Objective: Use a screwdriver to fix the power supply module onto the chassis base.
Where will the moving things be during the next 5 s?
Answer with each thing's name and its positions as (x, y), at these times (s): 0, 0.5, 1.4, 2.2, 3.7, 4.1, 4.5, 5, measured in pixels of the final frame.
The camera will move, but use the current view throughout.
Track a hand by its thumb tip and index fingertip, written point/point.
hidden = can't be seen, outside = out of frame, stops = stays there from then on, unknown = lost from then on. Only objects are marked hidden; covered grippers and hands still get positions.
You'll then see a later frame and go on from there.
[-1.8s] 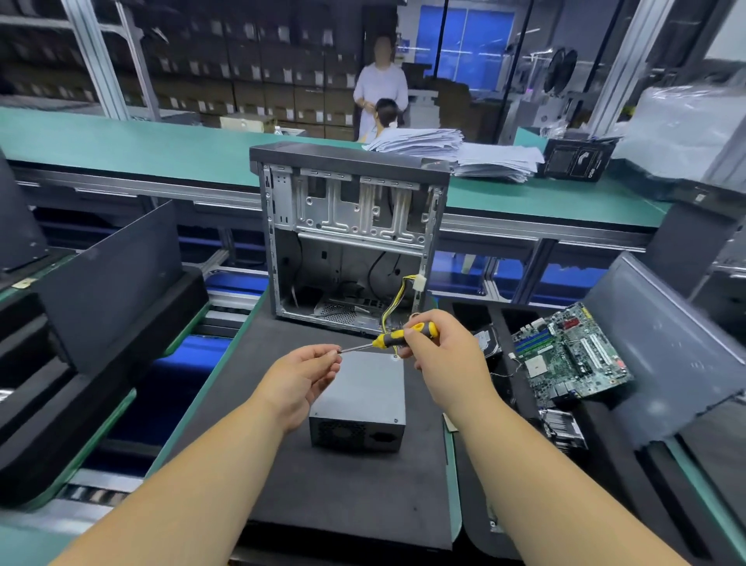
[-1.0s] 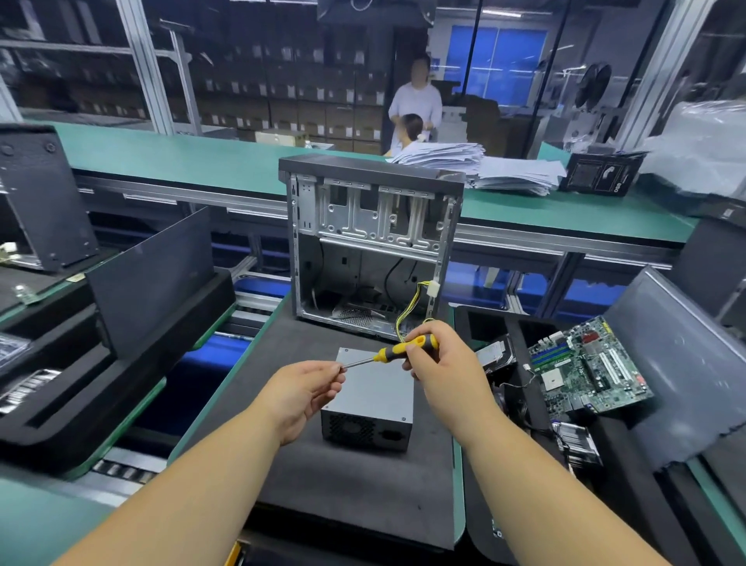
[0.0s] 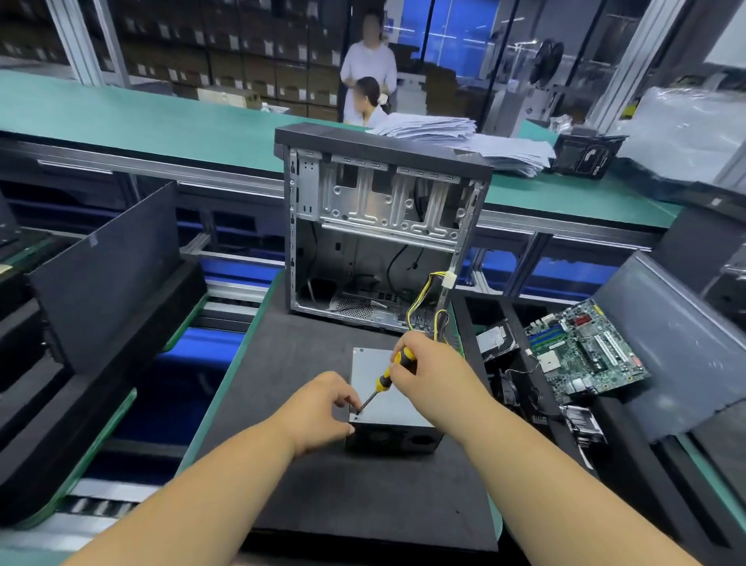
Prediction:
yellow and black screwdriver: (388, 376) (371, 376) (372, 383) (366, 388) (368, 387) stops
right hand: (395, 365)/(396, 366) (378, 363)/(375, 361) (366, 344)/(364, 336) (365, 356)/(367, 350) (357, 347)/(380, 358) (359, 339)/(395, 359) (360, 348)/(388, 353) (358, 338)/(395, 356)

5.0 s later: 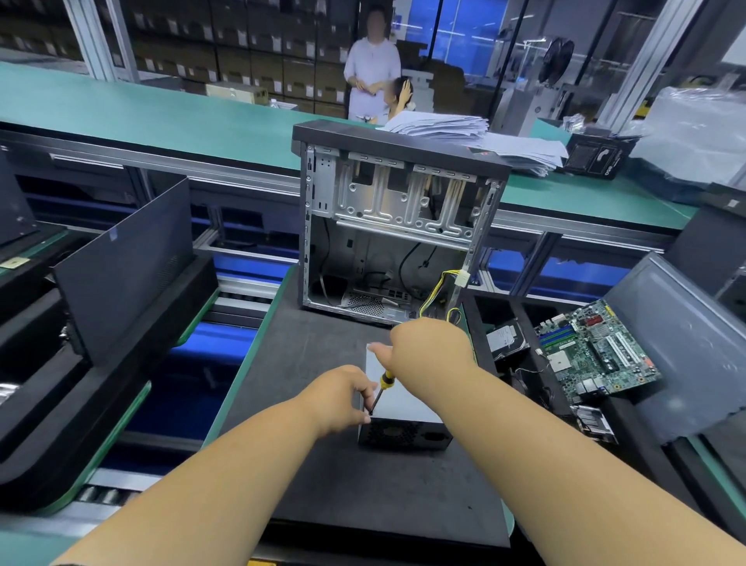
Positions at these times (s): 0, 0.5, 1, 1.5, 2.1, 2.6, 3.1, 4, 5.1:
right hand: (376, 335)/(413, 353) (385, 331)/(408, 347) (385, 347)/(392, 344) (386, 350)/(389, 345) (374, 343)/(388, 347) (373, 344)/(400, 353) (368, 345)/(395, 354) (380, 368)/(384, 361) (382, 351)/(395, 349)

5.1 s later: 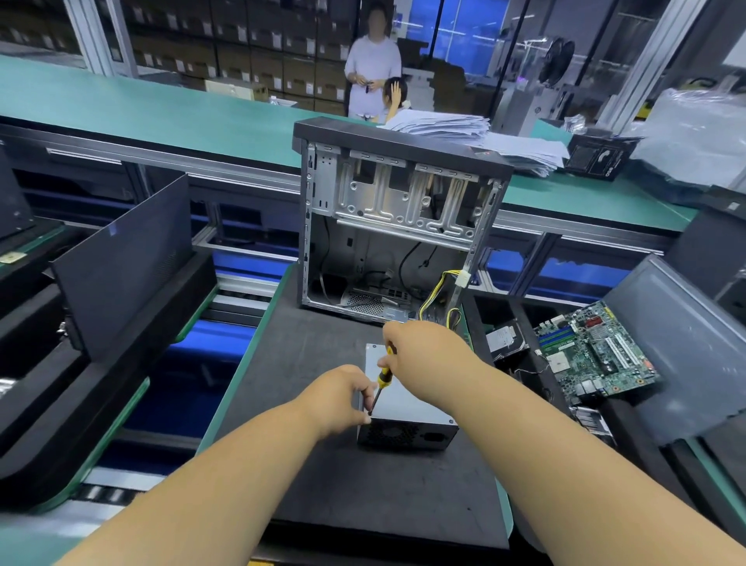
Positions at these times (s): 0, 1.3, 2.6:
yellow and black screwdriver: (385, 373) (381, 376) (481, 376)
left hand: (369, 419)/(369, 408) (368, 420)/(368, 409) (373, 388)/(383, 376)
right hand: (382, 351)/(396, 349) (372, 348)/(388, 349) (483, 396)/(486, 391)

